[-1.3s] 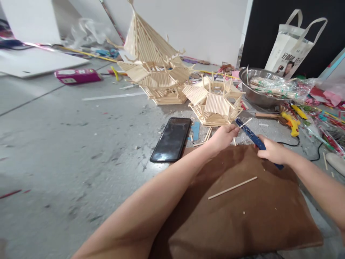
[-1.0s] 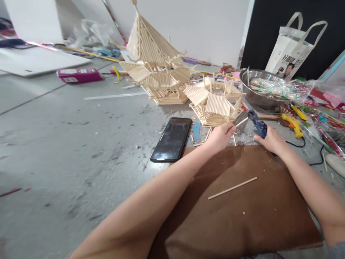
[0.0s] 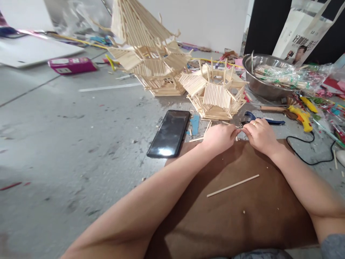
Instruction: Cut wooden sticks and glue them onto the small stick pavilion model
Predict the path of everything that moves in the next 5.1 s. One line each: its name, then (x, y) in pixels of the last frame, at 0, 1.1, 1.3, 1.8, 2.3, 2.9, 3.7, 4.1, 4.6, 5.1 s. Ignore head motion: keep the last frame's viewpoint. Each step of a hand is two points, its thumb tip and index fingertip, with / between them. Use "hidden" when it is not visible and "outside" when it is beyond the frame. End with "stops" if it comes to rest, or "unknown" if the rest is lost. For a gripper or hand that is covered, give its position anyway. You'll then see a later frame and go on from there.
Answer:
blue pipe cutter: (259, 119) (259, 119) (259, 119) (259, 126) (270, 109) (264, 109) (247, 119) (245, 121) stops
short wooden stick: (241, 129) (244, 126) (242, 126) (238, 122) (240, 121) (242, 123) (232, 115) (230, 114) stops
left hand: (239, 130)/(231, 135) (231, 130)/(228, 133) (239, 132)/(240, 129) (238, 127)/(235, 135) (240, 126)/(239, 132) (243, 129)/(241, 137) (232, 118)/(232, 120) (231, 118)/(231, 121) (231, 119)/(231, 121) (232, 121)/(231, 124)
right hand: (242, 130)/(246, 132) (249, 128)/(245, 129) (246, 128)/(244, 129) (253, 134)/(263, 133) (267, 119)/(271, 123) (262, 126)/(255, 114) (252, 135)/(249, 116) (252, 137)/(247, 117) (252, 137)/(247, 119) (253, 137)/(249, 122)

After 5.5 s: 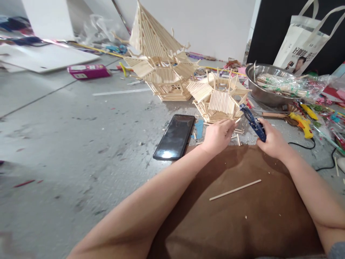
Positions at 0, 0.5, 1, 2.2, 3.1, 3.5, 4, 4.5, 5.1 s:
blue pipe cutter: (254, 123) (249, 126) (249, 126) (248, 127) (257, 125) (257, 126) (268, 122) stops
short wooden stick: (237, 121) (234, 120) (233, 120) (233, 122) (239, 127) (241, 130) (245, 140) (247, 139) (243, 116)
left hand: (235, 126)/(232, 133) (234, 127)/(233, 130) (234, 127)/(234, 130) (234, 127)/(233, 131) (240, 132)/(239, 140) (241, 135)/(235, 145) (245, 143)/(237, 152) (247, 142)/(241, 150) (239, 116)/(239, 121)
right hand: (258, 139)/(254, 122) (257, 140)/(253, 123) (256, 140)/(253, 124) (257, 140)/(253, 126) (256, 133)/(264, 121) (255, 131)/(262, 121) (248, 141)/(245, 138) (248, 140)/(248, 139) (249, 119)/(249, 119)

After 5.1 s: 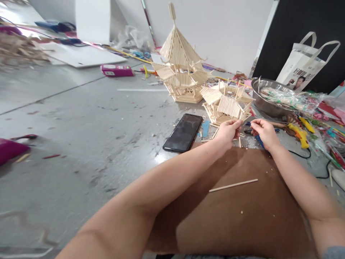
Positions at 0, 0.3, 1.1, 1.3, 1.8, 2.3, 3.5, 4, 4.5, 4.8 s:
blue pipe cutter: (250, 129) (250, 129) (250, 129) (250, 129) (250, 129) (250, 129) (259, 132) (274, 118) (269, 119) (261, 121)
short wooden stick: (246, 121) (244, 115) (240, 118) (240, 118) (240, 116) (250, 129) (245, 126) (246, 125) (253, 138) (244, 123)
left hand: (242, 121)/(242, 125) (242, 120)/(242, 123) (241, 120)/(239, 124) (241, 121)/(239, 123) (242, 119)/(239, 126) (246, 134)/(248, 131) (245, 129)/(244, 132) (248, 129)/(247, 134) (253, 138)/(252, 144) (243, 125)/(244, 130)
right hand: (251, 124)/(251, 125) (243, 115)/(243, 119) (239, 115)/(240, 120) (239, 115)/(240, 119) (240, 117)/(240, 121) (253, 129)/(253, 130) (261, 137)/(265, 139) (273, 130)/(270, 128) (265, 131)/(254, 123) (259, 134)/(259, 122)

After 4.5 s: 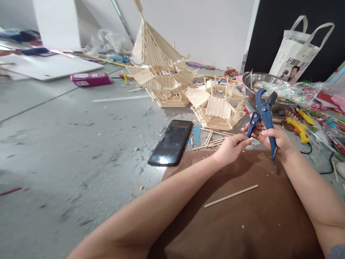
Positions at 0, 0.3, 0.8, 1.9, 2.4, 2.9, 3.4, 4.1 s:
blue pipe cutter: (265, 117) (257, 119) (248, 128) stops
short wooden stick: (250, 140) (238, 124) (234, 124) (233, 126) stops
left hand: (250, 140)/(249, 146) (237, 127)/(239, 132) (236, 129)/(240, 132) (237, 130)/(234, 140) (238, 130)/(233, 140) (238, 131)/(235, 140) (235, 132)/(238, 136) (239, 130)/(238, 137)
right hand: (261, 132)/(249, 123) (256, 133)/(255, 121) (253, 139)/(250, 125) (253, 141)/(252, 131) (253, 141)/(252, 132) (253, 141)/(251, 131) (253, 141)/(250, 128) (252, 139)/(253, 132)

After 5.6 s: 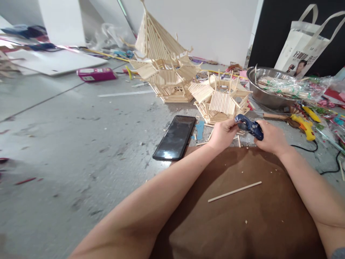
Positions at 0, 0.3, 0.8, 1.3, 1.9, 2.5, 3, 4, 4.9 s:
blue pipe cutter: (251, 127) (250, 127) (251, 127) (249, 126) (259, 125) (272, 122) (272, 122) (272, 122) (262, 122)
short wooden stick: (237, 123) (237, 123) (237, 123) (238, 123) (240, 117) (237, 114) (235, 112) (245, 122) (244, 125)
left hand: (236, 127)/(242, 127) (238, 128)/(241, 130) (239, 128)/(241, 130) (242, 127)/(243, 129) (241, 122)/(242, 122) (240, 116)/(239, 124) (239, 116)/(239, 121) (242, 122)/(244, 125) (245, 128)/(244, 131)
right hand: (256, 137)/(254, 124) (256, 137)/(255, 126) (256, 138)/(255, 129) (255, 137)/(256, 131) (258, 130)/(267, 120) (236, 113)/(239, 119) (232, 110)/(237, 117) (243, 126)/(244, 130) (265, 127)/(268, 125)

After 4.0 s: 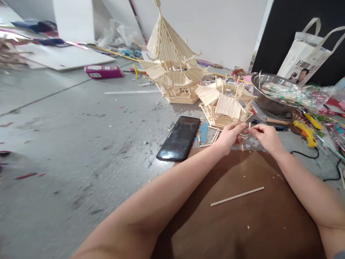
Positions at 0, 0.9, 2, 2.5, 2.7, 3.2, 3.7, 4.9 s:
blue pipe cutter: (264, 124) (265, 127) (284, 117) (268, 120) (261, 126) (257, 130) stops
short wooden stick: (250, 126) (249, 129) (263, 140) (250, 128) (249, 127) (245, 127) stops
left hand: (247, 126)/(248, 129) (250, 132)/(248, 135) (264, 145)/(260, 148) (250, 130)/(250, 134) (249, 130)/(250, 133) (248, 132)/(250, 136) (249, 132)/(247, 139) (248, 133)/(246, 143)
right hand: (248, 130)/(248, 134) (268, 132)/(270, 130) (281, 132)/(265, 126) (268, 133)/(266, 120) (265, 137)/(260, 122) (262, 141)/(257, 128) (263, 140)/(258, 128) (261, 140)/(260, 136)

